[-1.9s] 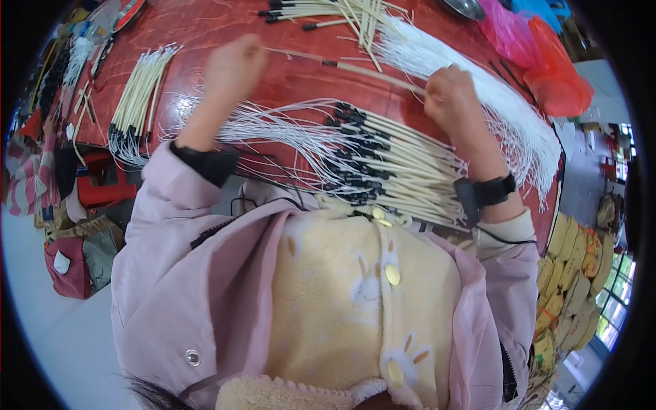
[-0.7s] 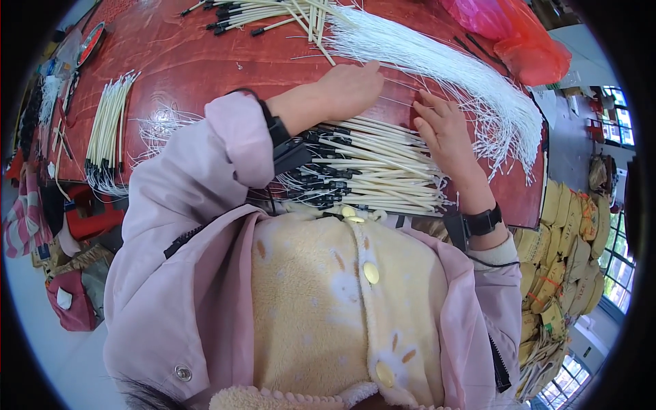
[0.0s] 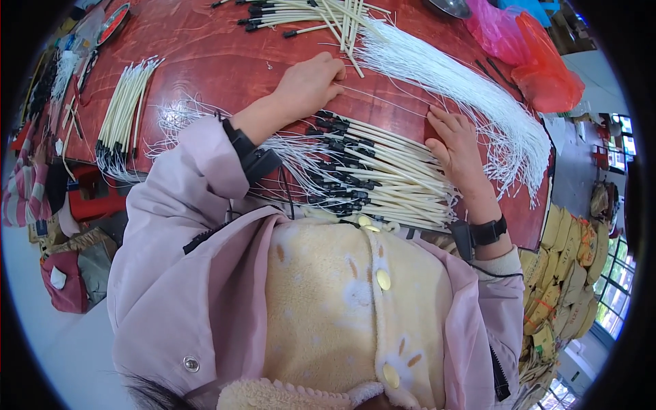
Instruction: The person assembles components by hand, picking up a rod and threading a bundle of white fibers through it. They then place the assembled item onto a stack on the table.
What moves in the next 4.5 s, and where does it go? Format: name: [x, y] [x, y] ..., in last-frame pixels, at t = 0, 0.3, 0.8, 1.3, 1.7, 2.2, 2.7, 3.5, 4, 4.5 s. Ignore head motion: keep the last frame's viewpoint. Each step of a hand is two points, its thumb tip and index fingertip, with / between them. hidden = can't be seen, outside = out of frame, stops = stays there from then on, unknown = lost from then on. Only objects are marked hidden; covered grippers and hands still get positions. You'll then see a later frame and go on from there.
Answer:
cream rod with black tip: hidden hidden hidden [367, 17] [258, 48] [242, 90] [285, 84] [350, 89] [391, 101] hidden
thin white string: [387, 101] [380, 103] [377, 103] [373, 103] [372, 97] [369, 96] [374, 97] [318, 68] [280, 53] hidden
left hand: [341, 86]/[338, 74] [322, 88]/[320, 79] [379, 37]/[382, 32] [395, 31]/[404, 26] [319, 54]/[334, 42] [284, 86]/[288, 80] [322, 86]/[326, 82] [300, 70]/[302, 62] [216, 39]/[214, 34] [208, 81]/[198, 62]
right hand: [427, 141]/[432, 115] [425, 147]/[431, 118] [431, 142]/[433, 117] [430, 139]/[432, 117] [430, 136]/[435, 115] [426, 136]/[432, 115] [422, 139]/[430, 113] [398, 115]/[396, 101] [448, 131]/[450, 128] [461, 168]/[461, 153]

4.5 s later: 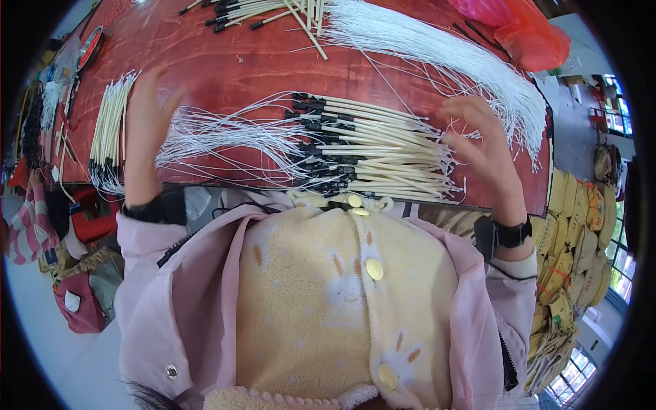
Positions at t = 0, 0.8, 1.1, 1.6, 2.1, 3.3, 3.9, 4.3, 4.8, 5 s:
cream rod with black tip: hidden hidden hidden hidden [288, 4] [210, 93] [209, 91] [218, 83] [312, 64] [331, 67]
thin white string: [390, 85] [393, 83] [369, 72] [342, 70] [350, 78] [341, 73] [339, 73] [343, 73] hidden hidden
left hand: [179, 84]/[167, 68] [350, 67]/[341, 61] [330, 69]/[323, 65] [278, 67]/[275, 68] [279, 3]/outside [252, 83]/[256, 73] [250, 79]/[255, 69] [259, 78]/[265, 69] [362, 90]/[361, 80] [291, 54]/[283, 39]
right hand: [450, 131]/[448, 115] [432, 89]/[428, 72] [400, 111]/[404, 84] [409, 117]/[415, 88] [410, 112]/[415, 90] [408, 105]/[414, 88] [407, 109]/[414, 88] [408, 109]/[414, 87] [386, 108]/[387, 72] [394, 93]/[395, 64]

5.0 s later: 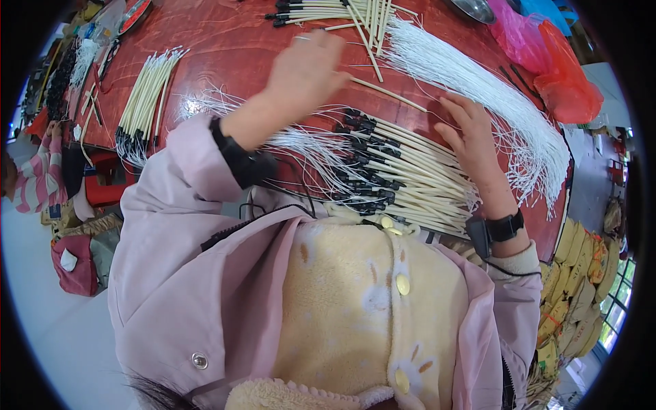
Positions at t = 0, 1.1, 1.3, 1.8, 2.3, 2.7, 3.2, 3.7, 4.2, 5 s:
cream rod with black tip: [381, 90] [410, 177] hidden hidden hidden hidden hidden hidden hidden hidden
cream rod with black tip: hidden hidden hidden hidden hidden hidden [368, 16] outside [243, 93] [250, 93]
thin white string: hidden hidden hidden [434, 103] [401, 101] [380, 104] [388, 106] [383, 104] stops
left hand: [348, 71]/[341, 54] [173, 117]/[164, 119] [231, 81]/[218, 66] [409, 95]/[412, 84] [350, 82]/[338, 78] [336, 47]/[330, 34] [366, 22]/[375, 18] [370, 12]/[389, 2] [286, 84]/[290, 77] [295, 90]/[296, 83]
right hand: [436, 127]/[441, 99] [465, 194]/[473, 184] [465, 176]/[471, 161] [448, 130]/[452, 111] [445, 142]/[451, 118] [450, 144]/[453, 121] [452, 142]/[452, 122] [452, 137]/[451, 119] [452, 136]/[452, 119] [446, 139]/[452, 118]

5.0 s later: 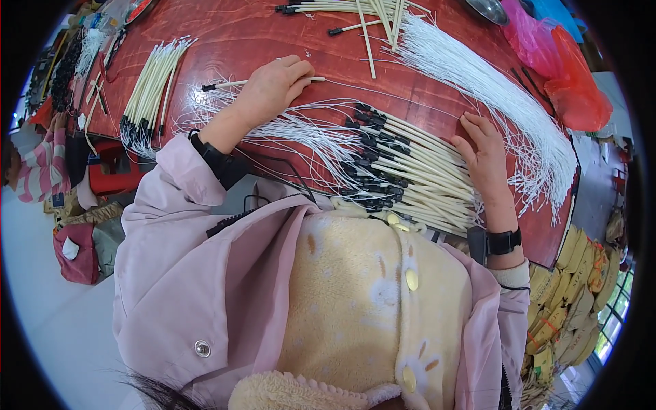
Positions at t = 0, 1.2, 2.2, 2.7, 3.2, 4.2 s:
cream rod with black tip: [262, 81] [385, 90] hidden hidden hidden hidden
thin white string: hidden hidden hidden hidden [449, 112] [440, 99]
left hand: [308, 80]/[309, 73] [339, 63]/[331, 58] [360, 57]/[357, 39] [448, 103]/[455, 96] [433, 106]/[434, 96] [374, 83]/[374, 78]
right hand: [457, 138]/[464, 118] [432, 108]/[433, 101] [470, 121]/[476, 104] [459, 131]/[463, 117] [465, 132]/[464, 121] [493, 140]/[497, 125]

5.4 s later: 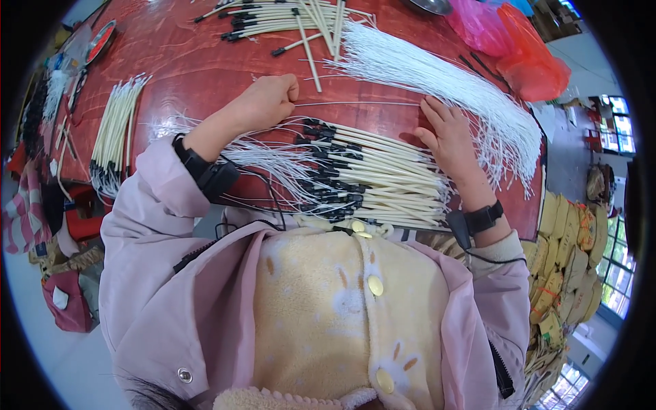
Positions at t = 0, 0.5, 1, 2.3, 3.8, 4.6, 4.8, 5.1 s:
cream rod with black tip: [308, 49] [307, 50] [239, 88] [229, 117] [389, 98] hidden hidden hidden
thin white string: [359, 101] [354, 105] [355, 102] [355, 98] [260, 73] hidden hidden hidden
thin white string: hidden hidden hidden hidden hidden [404, 127] [398, 113] [374, 106]
left hand: [290, 104]/[289, 96] [311, 57]/[314, 51] [252, 88]/[258, 75] [241, 114]/[245, 107] [184, 77]/[179, 71] [376, 113]/[378, 103] [360, 108]/[359, 101] [312, 101]/[309, 95]
right hand: [418, 130]/[428, 103] [415, 134]/[427, 106] [412, 131]/[428, 105] [405, 132]/[426, 104] [441, 129]/[445, 124] [433, 138]/[431, 124] [437, 132]/[435, 114] [429, 125]/[430, 100]

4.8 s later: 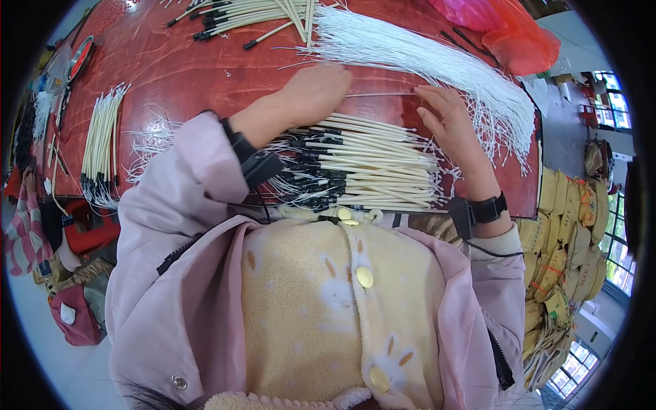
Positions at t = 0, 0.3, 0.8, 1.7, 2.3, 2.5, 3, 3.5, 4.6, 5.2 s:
cream rod with black tip: [280, 28] [280, 28] [280, 28] [232, 49] [194, 100] [202, 99] [206, 94] [215, 90] [286, 80] [290, 87]
thin white string: [379, 94] [354, 89] [345, 90] [341, 84] [340, 85] [338, 85] [337, 83] [341, 84] hidden hidden
left hand: [339, 92]/[338, 86] [289, 90]/[285, 84] [284, 77]/[277, 70] [234, 48]/[236, 41] [225, 88]/[228, 79] [231, 90]/[235, 81] [235, 85]/[240, 76] [246, 84]/[250, 75] [253, 83]/[242, 72] [245, 76]/[244, 65]
right hand: [423, 111]/[419, 92] [413, 104]/[412, 78] [404, 125]/[408, 94] [402, 118]/[406, 90] [399, 121]/[406, 91] [397, 122]/[405, 91] [392, 126]/[404, 89] [392, 126]/[405, 89] [346, 93]/[345, 82] [348, 86]/[349, 84]

